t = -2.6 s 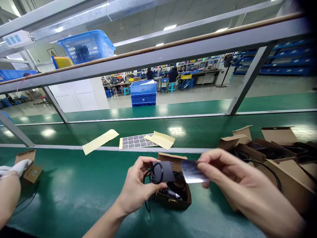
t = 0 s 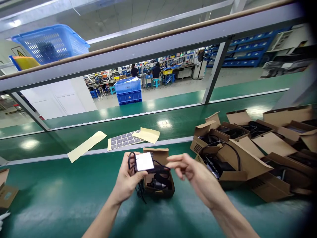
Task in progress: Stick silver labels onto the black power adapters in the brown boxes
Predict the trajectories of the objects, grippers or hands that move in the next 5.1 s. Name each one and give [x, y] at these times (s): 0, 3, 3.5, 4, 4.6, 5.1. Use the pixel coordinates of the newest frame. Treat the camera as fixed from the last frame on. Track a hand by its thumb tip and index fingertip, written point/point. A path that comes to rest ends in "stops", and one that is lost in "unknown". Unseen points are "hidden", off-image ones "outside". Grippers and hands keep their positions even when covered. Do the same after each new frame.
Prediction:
black power adapter with cable: [144, 163] [51, 174] stops
black power adapter with cable: hidden [163, 158] [163, 158] [163, 158] [168, 156] [168, 139]
yellow sheet of silver labels: hidden [232, 237] [186, 207] [166, 209] [163, 201] [163, 201]
silver label: [144, 161] [50, 173] stops
silver label: hidden hidden [152, 218] [173, 175] [191, 138] [189, 124]
left hand: [147, 171]/[140, 157] outside [155, 212]/[158, 216] [145, 192]/[141, 194] [172, 149]/[173, 150] [162, 129]/[161, 133]

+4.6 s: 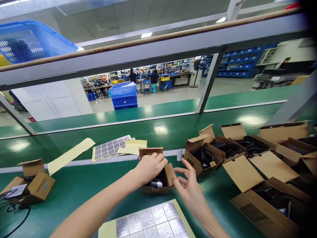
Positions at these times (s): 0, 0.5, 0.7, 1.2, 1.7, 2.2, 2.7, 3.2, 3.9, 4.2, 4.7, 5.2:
black power adapter with cable: [156, 173] [151, 159] [145, 155] [142, 170] [144, 189] [142, 189] [148, 188] [153, 178] [37, 187] stops
brown cardboard box: [157, 177] [157, 177] [157, 177] [157, 177] [157, 177] [157, 177] [157, 177] [154, 174] [42, 184] stops
yellow sheet of silver labels: [146, 223] [146, 223] [146, 223] [146, 223] [146, 223] [146, 223] [146, 223] [146, 223] [146, 223] outside outside outside
silver label: [180, 155] [177, 141] [152, 134] [138, 139] [140, 193] [139, 190] [148, 188] [153, 178] [37, 185] stops
left hand: [160, 165]/[161, 166] [146, 145]/[144, 149] [135, 146]/[132, 150] [139, 175]/[141, 159] [143, 198]/[144, 178] [145, 201]/[144, 179] [148, 194]/[147, 176] [151, 187]/[149, 180] [94, 197]/[98, 185] outside/[127, 230] outside outside
right hand: [174, 172]/[181, 158] [163, 166]/[175, 146] [151, 153]/[158, 133] [147, 156]/[148, 136] [151, 179]/[155, 185] [151, 180]/[155, 187] [154, 172]/[154, 190] [181, 167]/[183, 159] [135, 190]/[135, 186] [141, 236]/[138, 211] [148, 235]/[144, 232] outside

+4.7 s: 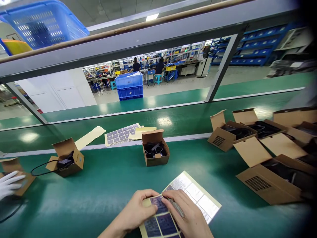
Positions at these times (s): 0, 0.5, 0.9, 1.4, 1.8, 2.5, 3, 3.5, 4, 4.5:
black power adapter with cable: [154, 149] [154, 149] [154, 149] [157, 147] [152, 128] [151, 138] [154, 136] [162, 151] stops
yellow sheet of silver labels: [178, 205] [188, 208] [190, 214] [177, 197] stops
silver label: hidden hidden [166, 203] [193, 180] [187, 136] [164, 117] [166, 110] [167, 154] [164, 155] [164, 155]
left hand: [157, 210]/[165, 203] [162, 211]/[173, 207] [168, 195]/[165, 208] [151, 149]/[152, 149] [148, 133]/[147, 132] [159, 137]/[156, 138] [150, 145]/[152, 132] [156, 162]/[159, 146] [158, 164]/[160, 148] [160, 164]/[159, 148]
right hand: [166, 199]/[162, 197] [172, 201]/[171, 205] [168, 206]/[161, 204] [202, 180]/[203, 175] [192, 147]/[189, 139] [158, 147]/[165, 121] [170, 132]/[170, 115] [170, 147]/[171, 153] [166, 148]/[168, 155] [166, 149]/[168, 155]

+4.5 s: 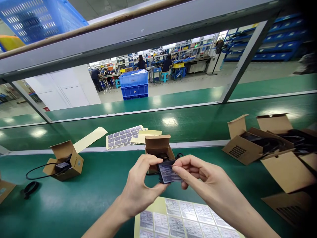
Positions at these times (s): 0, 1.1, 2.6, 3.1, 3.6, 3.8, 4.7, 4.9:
black power adapter with cable: [168, 172] [171, 159] [84, 162] stops
black power adapter with cable: hidden hidden hidden hidden hidden hidden [137, 159] [134, 150]
brown cardboard box: [293, 205] [293, 205] [293, 205] [293, 205] [293, 205] [268, 179] [135, 182] [135, 182]
yellow sheet of silver labels: [183, 221] [183, 221] [202, 234] outside outside outside [176, 237] [176, 237]
silver label: [170, 173] [171, 158] hidden hidden hidden hidden hidden hidden
silver label: hidden hidden hidden hidden outside [296, 162] [156, 143] [156, 135]
left hand: [165, 182]/[165, 163] [166, 166]/[167, 154] [186, 237]/[169, 226] outside/[173, 237] [159, 211]/[146, 208] [154, 214]/[147, 212] [138, 157]/[139, 158] [129, 153]/[129, 150]
right hand: [174, 166]/[175, 173] [180, 169]/[184, 147] outside/[182, 236] outside outside [254, 172]/[250, 149] [159, 167]/[157, 147] [153, 160]/[156, 139]

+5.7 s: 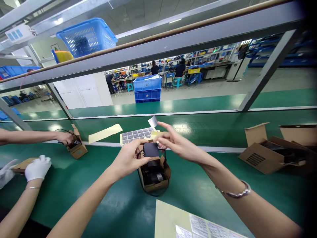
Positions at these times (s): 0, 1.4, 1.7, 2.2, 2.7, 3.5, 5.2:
black power adapter with cable: [151, 151] [158, 170] [160, 170] [155, 167] hidden hidden hidden
brown cardboard box: [155, 175] [155, 175] [155, 175] [153, 165] [99, 150] [65, 153] [65, 153]
brown cardboard box: [263, 155] [263, 155] [263, 155] [263, 155] [243, 151] [162, 156] [162, 156]
yellow sheet of silver labels: [193, 225] [193, 225] [193, 225] [193, 225] [193, 225] [211, 232] [218, 223]
silver label: [153, 122] [160, 170] [162, 170] [154, 167] hidden hidden hidden
left hand: [152, 158]/[151, 144] [161, 181]/[156, 163] [162, 178]/[159, 162] [149, 173]/[155, 166] [99, 150]/[102, 145] [183, 234]/[182, 222] [167, 169]/[164, 169]
right hand: [160, 138]/[157, 123] [163, 162]/[166, 168] [162, 159]/[157, 165] [176, 164]/[176, 150] [225, 148]/[230, 147] [201, 233]/[197, 223] unknown

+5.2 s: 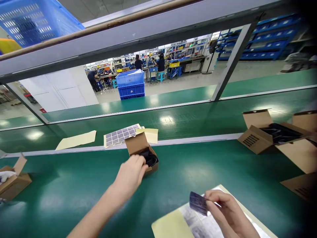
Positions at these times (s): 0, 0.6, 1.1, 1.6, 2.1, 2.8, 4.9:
black power adapter with cable: [148, 159] [147, 154] [140, 156] [142, 163] [139, 167] [141, 165] [68, 172]
yellow sheet of silver labels: [203, 219] [203, 219] [203, 219] [203, 219] [203, 219] [203, 219] outside
silver label: hidden [171, 128] [137, 124] [151, 158] [145, 167] [145, 165] hidden
left hand: [148, 171]/[146, 171] [141, 151]/[143, 149] [131, 157]/[131, 146] [140, 175]/[141, 159] [140, 180]/[142, 162] [140, 179]/[142, 161] outside

